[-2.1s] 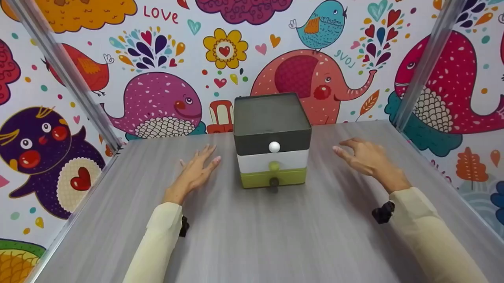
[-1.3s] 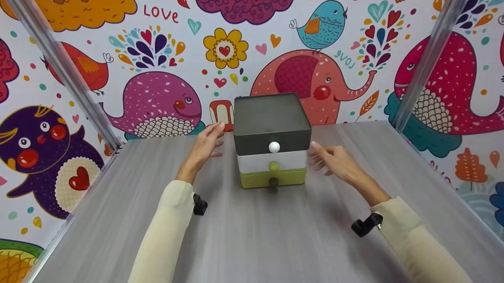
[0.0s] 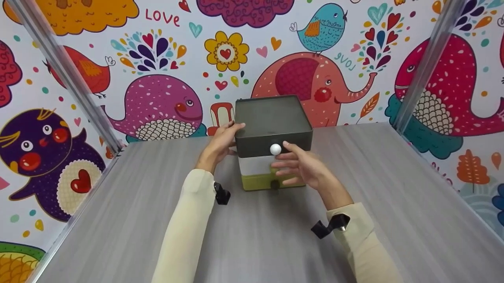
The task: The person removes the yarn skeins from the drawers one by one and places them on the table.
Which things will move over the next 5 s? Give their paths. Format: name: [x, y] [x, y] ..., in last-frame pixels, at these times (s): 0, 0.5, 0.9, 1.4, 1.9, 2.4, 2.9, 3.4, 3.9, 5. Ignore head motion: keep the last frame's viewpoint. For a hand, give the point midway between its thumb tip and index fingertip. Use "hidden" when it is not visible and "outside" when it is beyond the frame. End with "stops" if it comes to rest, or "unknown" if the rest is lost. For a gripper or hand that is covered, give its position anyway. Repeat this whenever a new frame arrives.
dark gray drawer with white knob: [273, 145] [273, 145] [273, 145] [274, 144] [273, 144] [274, 146] [274, 150] [275, 154] [277, 159] [281, 167]
right hand: [280, 153] [273, 153] [271, 153] [272, 153] [272, 153] [272, 154] [273, 159] [273, 164] [276, 170] [280, 191]

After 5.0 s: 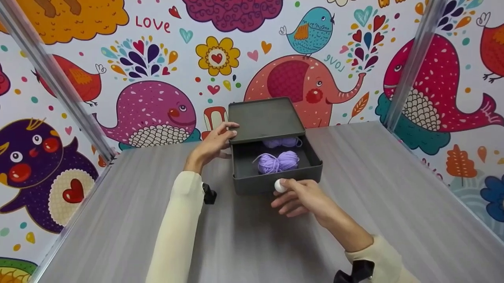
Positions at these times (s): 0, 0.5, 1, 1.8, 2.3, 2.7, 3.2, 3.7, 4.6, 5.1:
larger purple yarn skein: [278, 163] [278, 163] [278, 163] [278, 163] [278, 163] [278, 163] [281, 178] [281, 179] [289, 158] [310, 140]
right hand: [276, 192] [277, 200] [277, 211] [291, 207] [290, 186] [287, 178] [281, 183] [284, 185] [293, 164] [311, 146]

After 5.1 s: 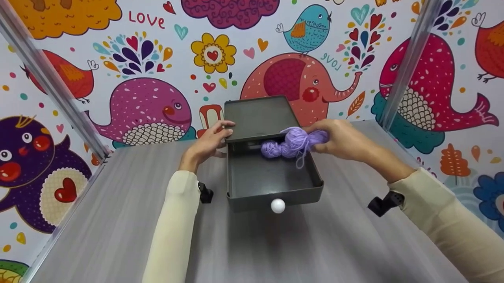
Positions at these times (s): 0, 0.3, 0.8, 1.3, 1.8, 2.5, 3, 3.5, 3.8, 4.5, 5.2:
larger purple yarn skein: [307, 139] [321, 135] [338, 138] [345, 145] [342, 146] [334, 156] [332, 161] stops
right hand: [307, 145] [319, 142] [336, 146] [344, 152] [342, 154] [336, 162] [334, 166] [332, 166] [333, 159] [333, 142] [325, 139]

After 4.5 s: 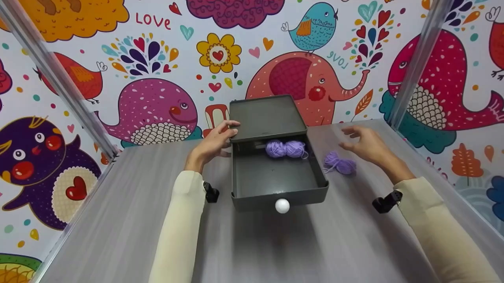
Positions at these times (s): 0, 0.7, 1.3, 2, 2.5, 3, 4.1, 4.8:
smaller purple yarn skein: [285, 149] [285, 149] [285, 149] [285, 149] [284, 148] [285, 149] [284, 148] [296, 138]
right hand: [339, 142] [331, 138] [309, 138] [292, 146] [286, 152] [282, 156] [283, 151] [295, 142]

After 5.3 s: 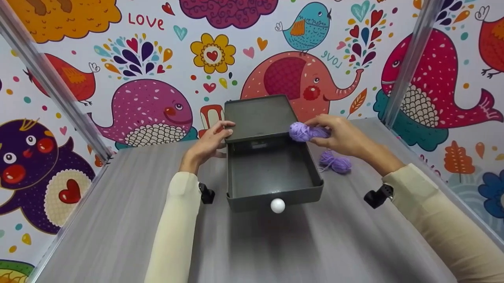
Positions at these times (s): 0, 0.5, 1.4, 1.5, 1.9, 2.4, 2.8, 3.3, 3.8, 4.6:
smaller purple yarn skein: [309, 133] [335, 132] [349, 141] [350, 143] [355, 149] [356, 156] stops
right hand: [308, 138] [333, 136] [349, 145] [349, 147] [356, 153] [357, 159] [355, 161] [355, 151] [342, 141] [335, 157]

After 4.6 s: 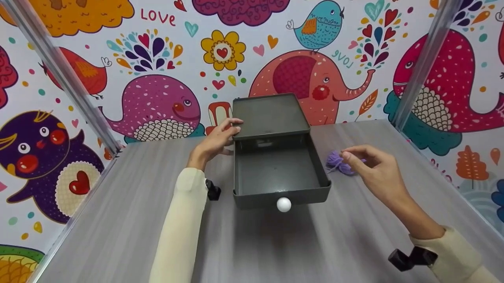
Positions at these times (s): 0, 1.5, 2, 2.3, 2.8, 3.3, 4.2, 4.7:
dark gray drawer with white knob: [280, 175] [280, 175] [281, 175] [281, 175] [280, 171] [278, 163] [275, 152] [274, 149]
right hand: [343, 158] [290, 215] [279, 212] [276, 211] [279, 201] [276, 182] [272, 162] [271, 157]

